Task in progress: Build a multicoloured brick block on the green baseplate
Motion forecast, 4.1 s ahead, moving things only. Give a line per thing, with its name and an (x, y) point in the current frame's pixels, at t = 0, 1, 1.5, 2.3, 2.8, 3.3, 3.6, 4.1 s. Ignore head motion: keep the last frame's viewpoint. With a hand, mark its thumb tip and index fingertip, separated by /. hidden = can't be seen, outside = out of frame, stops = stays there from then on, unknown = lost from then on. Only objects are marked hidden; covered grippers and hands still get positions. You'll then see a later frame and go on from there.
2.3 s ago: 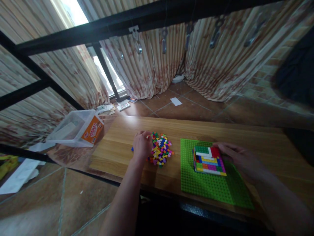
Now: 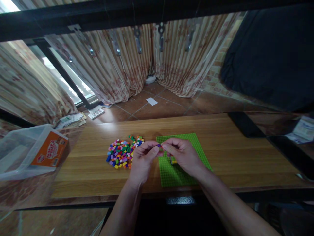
small purple brick: (160, 146) (155, 141) (154, 142) (157, 143) (165, 145) stops
left hand: (159, 148)/(157, 145) (157, 144)/(153, 142) (157, 144)/(152, 143) (160, 145)/(156, 144) (167, 147)/(165, 146) (167, 147)/(165, 146) (167, 147)/(165, 145) (168, 150)/(164, 146)
right hand: (163, 144)/(162, 148) (187, 146)/(188, 146) (190, 141)/(192, 145) (185, 144)/(189, 147) (182, 143)/(185, 146) (181, 143)/(185, 146) (186, 137)/(190, 144) (167, 147)/(167, 150)

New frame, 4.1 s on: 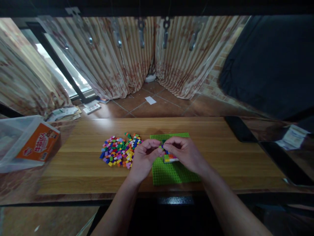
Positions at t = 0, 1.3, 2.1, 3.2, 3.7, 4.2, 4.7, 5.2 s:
small white brick: hidden hidden hidden hidden hidden hidden (148, 146) (187, 132)
left hand: (165, 149)/(161, 145) (112, 152)/(118, 149) (111, 154)/(114, 153) (117, 155)/(125, 151) (126, 156)/(130, 155) (127, 152)/(128, 157) (148, 148)/(148, 147) (158, 145)/(159, 143)
right hand: (164, 146)/(164, 150) (145, 158)/(142, 159) (145, 159)/(142, 160) (136, 169)/(129, 168) (140, 164)/(135, 163) (139, 165)/(135, 165) (149, 148)/(146, 147) (186, 133)/(183, 134)

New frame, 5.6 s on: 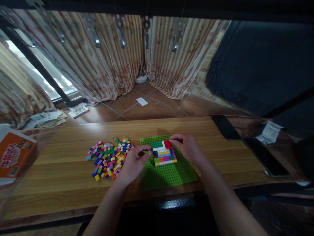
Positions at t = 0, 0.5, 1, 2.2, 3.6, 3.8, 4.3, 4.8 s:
small white brick: hidden hidden hidden hidden (151, 154) (163, 144) (172, 144) (171, 142)
left hand: (152, 152)/(154, 151) (152, 153)/(155, 151) (155, 156)/(155, 152) (116, 147)/(123, 145) (155, 155)/(152, 156) (154, 150)/(153, 154) (153, 152)/(152, 151) (154, 154)/(154, 153)
right hand: (171, 140)/(168, 142) (170, 141)/(168, 141) (168, 141)/(168, 140) (172, 138)/(171, 138) (152, 156)/(149, 159) (166, 147)/(164, 148) (173, 144)/(172, 145) (172, 143)/(171, 143)

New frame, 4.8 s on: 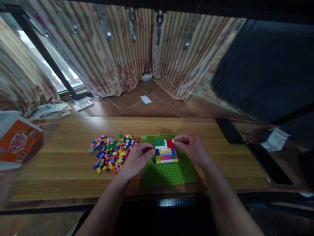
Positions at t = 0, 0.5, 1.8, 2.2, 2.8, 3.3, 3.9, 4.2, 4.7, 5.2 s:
small white brick: hidden hidden hidden hidden hidden (142, 142) (156, 152) (180, 134) (175, 144) (175, 144)
left hand: (156, 151)/(156, 151) (156, 152)/(157, 151) (125, 144)/(127, 144) (124, 143)/(127, 144) (128, 142)/(132, 143) (142, 144)/(142, 146) (157, 155)/(156, 154) (154, 150)/(153, 147) stops
right hand: (174, 143)/(173, 142) (173, 140)/(172, 143) (177, 137)/(176, 140) (176, 138)/(175, 141) (176, 138)/(175, 140) (169, 141)/(167, 140) (156, 154)/(150, 152) (180, 138)/(177, 137) (176, 147)/(174, 145) (175, 143)/(170, 146)

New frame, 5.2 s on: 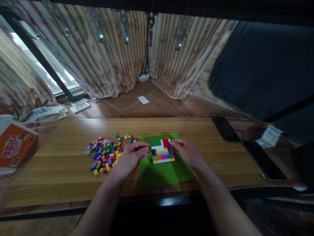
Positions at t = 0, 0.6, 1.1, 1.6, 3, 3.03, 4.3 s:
right hand: (171, 143)/(167, 145) (171, 143)/(170, 144) (169, 143)/(170, 143) (169, 143)/(171, 143) (178, 144)/(178, 144) (177, 145)/(178, 145) (170, 147)/(171, 146)

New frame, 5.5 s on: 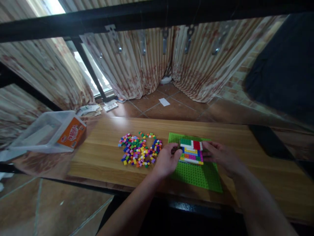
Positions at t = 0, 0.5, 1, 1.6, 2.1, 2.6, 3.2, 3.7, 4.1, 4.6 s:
blue brick: hidden hidden hidden hidden hidden (192, 148) (201, 150) stops
left hand: (181, 151)/(182, 148) (144, 142)/(149, 139) (148, 147)/(153, 144) (153, 143)/(156, 142) (157, 139)/(158, 139) (190, 151)/(193, 144) (188, 149)/(189, 147) (192, 154)/(196, 148) (192, 155)/(198, 149) (193, 155)/(199, 150)
right hand: (200, 143)/(199, 146) (205, 140)/(204, 141) (204, 140)/(203, 141) (208, 140)/(207, 141) (211, 137)/(209, 138) (194, 152)/(190, 150) (204, 152)/(203, 151) (201, 150)/(201, 150) (202, 149)/(201, 150) (199, 147)/(199, 150)

